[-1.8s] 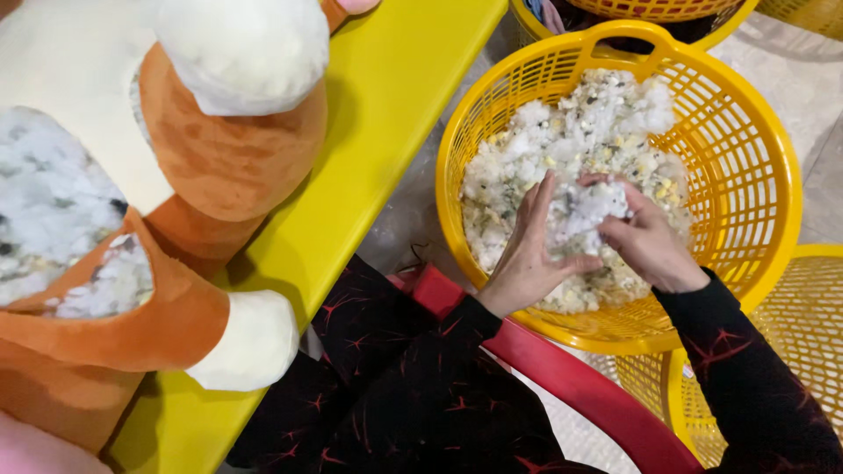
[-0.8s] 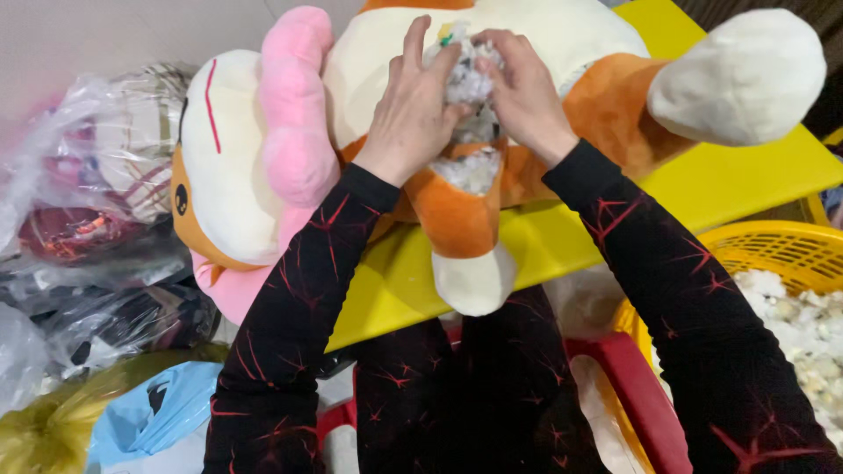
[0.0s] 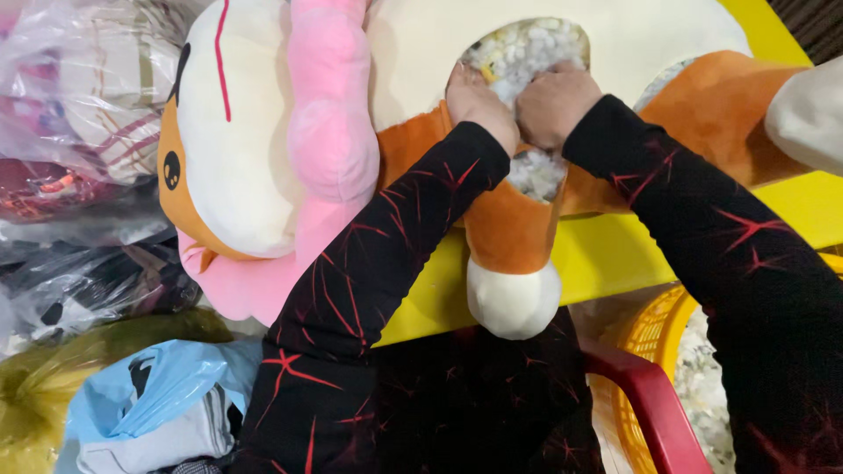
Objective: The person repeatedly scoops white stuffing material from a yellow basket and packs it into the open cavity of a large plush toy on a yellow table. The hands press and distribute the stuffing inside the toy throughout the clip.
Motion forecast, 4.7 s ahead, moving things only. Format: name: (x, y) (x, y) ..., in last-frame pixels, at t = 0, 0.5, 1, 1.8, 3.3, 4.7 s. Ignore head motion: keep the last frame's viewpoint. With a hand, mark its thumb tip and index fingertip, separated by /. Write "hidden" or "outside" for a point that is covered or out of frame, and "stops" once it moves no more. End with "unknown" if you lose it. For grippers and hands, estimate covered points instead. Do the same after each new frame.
left hand: (500, 114)/(486, 93) (511, 114)/(499, 90) (530, 109)/(534, 50) (524, 77)/(515, 44) outside outside
right hand: (539, 121)/(547, 118) (549, 116)/(550, 100) (541, 120)/(545, 48) (546, 86)/(554, 29) (823, 429)/outside outside

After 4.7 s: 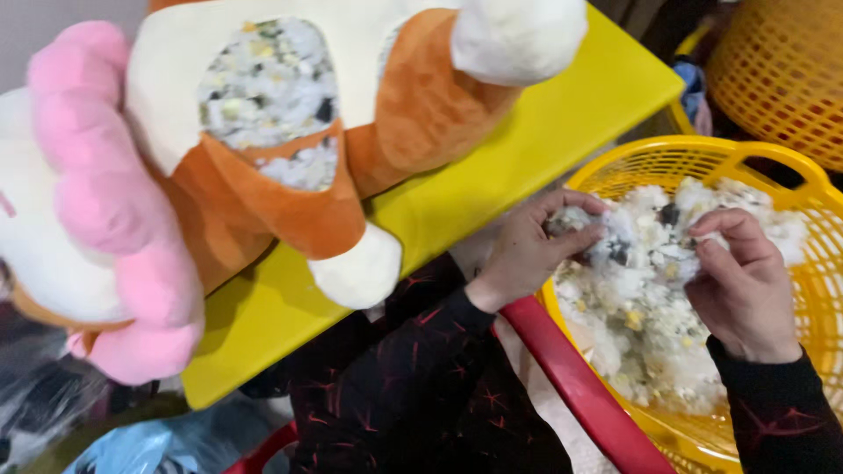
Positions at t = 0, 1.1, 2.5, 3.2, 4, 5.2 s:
handful of white stuffing: (635, 242) (277, 109) hidden hidden hidden hidden
left hand: (594, 233)/(597, 218) (310, 146)/(295, 138) (321, 125)/(307, 87) (299, 86)/(280, 72) (328, 137)/(327, 114) (341, 114)/(327, 69)
right hand: (696, 241)/(698, 242) (299, 136)/(302, 124) (323, 131)/(303, 76) (309, 82)/(314, 63) (348, 135)/(346, 117) (380, 77)/(370, 62)

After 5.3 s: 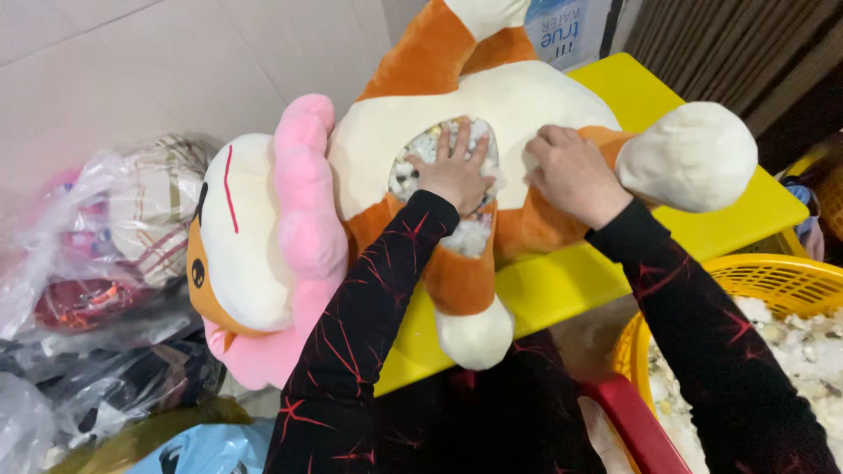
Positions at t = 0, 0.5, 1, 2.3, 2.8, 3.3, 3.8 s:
left hand: (489, 178)/(483, 140) (474, 168)/(474, 140) (442, 197)/(432, 161) (456, 179)/(465, 136) (529, 220)/(532, 181) (773, 459)/(786, 433) (750, 426)/(763, 400)
right hand: (536, 174)/(536, 155) (521, 176)/(520, 149) (450, 188)/(447, 147) (547, 213)/(540, 194) (829, 385)/(823, 357) (778, 461)/(800, 438) (783, 441)/(788, 427)

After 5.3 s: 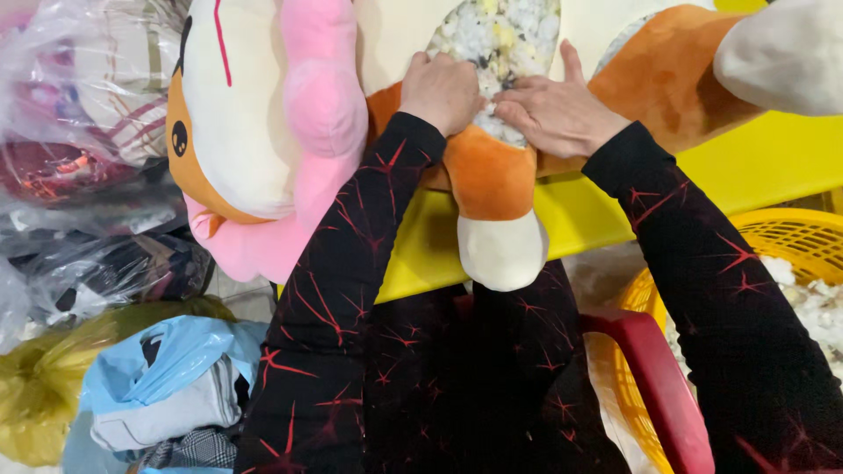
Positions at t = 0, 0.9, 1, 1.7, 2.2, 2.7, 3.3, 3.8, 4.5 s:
large plush lion with pink mane: (461, 72) (461, 72) (461, 72) (461, 72) (461, 72) (461, 72) (440, 58) (430, 78) (462, 57)
left hand: (476, 96)/(464, 96) (477, 115)/(494, 78) (494, 113)/(502, 55) (475, 79)/(473, 60) (506, 75)/(522, 33) (545, 78)/(552, 32) (630, 154)/(694, 35) (626, 182)/(668, 89) (632, 48)/(651, 45)
right hand: (503, 106)/(504, 103) (520, 123)/(529, 86) (507, 115)/(518, 60) (515, 86)/(531, 90) (645, 220)/(631, 183) (699, 217)/(727, 166) (639, 172)/(657, 133) (625, 196)/(636, 163) (683, 193)/(722, 144)

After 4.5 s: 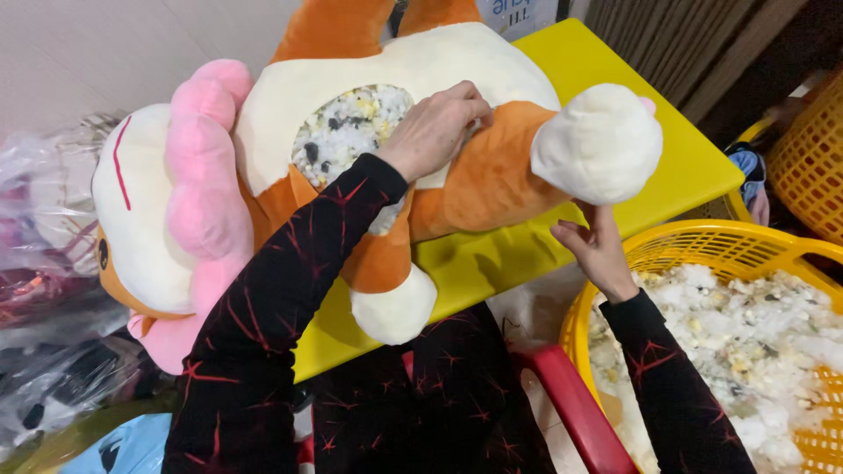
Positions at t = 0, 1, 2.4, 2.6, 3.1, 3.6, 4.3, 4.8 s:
large plush lion with pink mane: (329, 151) (341, 160) (337, 165) (335, 164) (347, 170) stops
left hand: (467, 126)/(482, 122) (459, 135)/(457, 132) (455, 108)/(452, 117) (463, 115)/(461, 122) (455, 163)/(452, 161) (443, 140)/(446, 134) (352, 178)/(386, 140) (350, 213)/(343, 208)
right hand: (558, 230)/(581, 182) (471, 228)/(463, 206) (451, 199)/(450, 173) (461, 210)/(457, 189) (470, 220)/(465, 202) (478, 228)/(472, 211) (453, 227)/(445, 206) (357, 195)/(386, 189)

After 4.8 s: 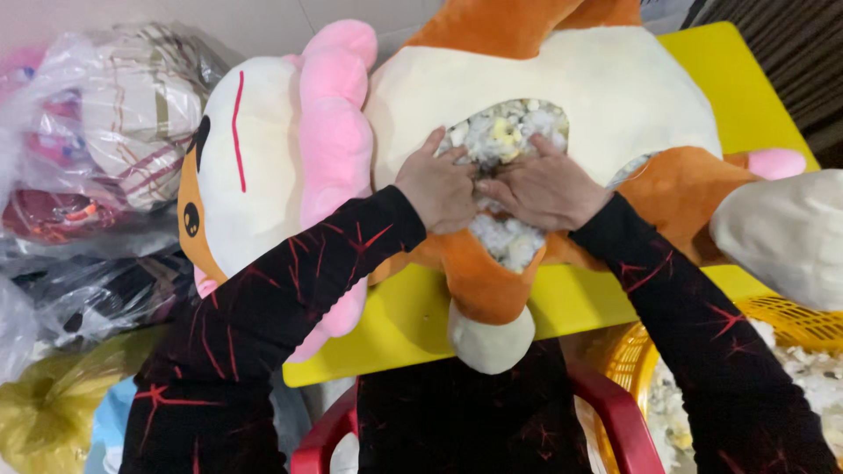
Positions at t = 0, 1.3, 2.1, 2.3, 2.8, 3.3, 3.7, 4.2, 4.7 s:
large plush lion with pink mane: (474, 165) (461, 187) (486, 161) (497, 158) (487, 161) (487, 169) (482, 167) (468, 170) (466, 177)
left hand: (470, 210)/(457, 199) (456, 271)/(456, 255) (464, 132)/(442, 68) (462, 132)/(442, 66) (431, 105)/(431, 75) (421, 114)/(419, 79) (427, 109)/(433, 106) (413, 110)/(422, 88) (403, 168)/(399, 134)
right hand: (490, 194)/(514, 192) (466, 217)/(458, 162) (459, 204)/(448, 205) (474, 210)/(459, 206) (466, 205)/(453, 202) (469, 181)/(470, 144) (419, 176)/(429, 184) (384, 216)/(393, 204) (485, 202)/(481, 160)

